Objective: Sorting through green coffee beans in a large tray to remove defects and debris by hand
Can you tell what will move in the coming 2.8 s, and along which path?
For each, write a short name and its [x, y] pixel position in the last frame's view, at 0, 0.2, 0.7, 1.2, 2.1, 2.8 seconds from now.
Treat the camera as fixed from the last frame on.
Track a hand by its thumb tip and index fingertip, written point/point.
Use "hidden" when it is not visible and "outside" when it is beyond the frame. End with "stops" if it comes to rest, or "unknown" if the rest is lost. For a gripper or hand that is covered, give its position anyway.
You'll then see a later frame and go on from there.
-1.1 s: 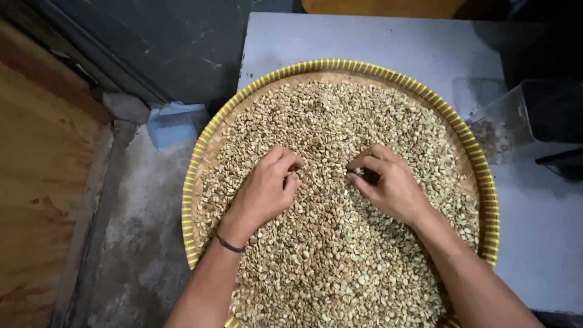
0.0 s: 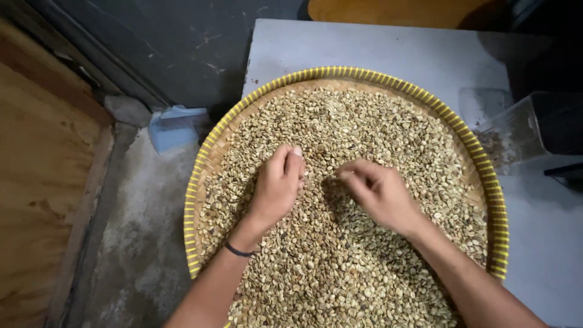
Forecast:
left hand: [295, 156]/[302, 170] [292, 151]/[302, 164] [310, 173]/[317, 177] [316, 204]/[324, 200] [313, 217]/[318, 211] [305, 184]/[308, 185]
right hand: [344, 174]/[332, 174] [331, 192]/[320, 186] [354, 178]/[349, 180] [355, 191]/[348, 188] [344, 219]/[339, 217] [358, 199]/[351, 201]

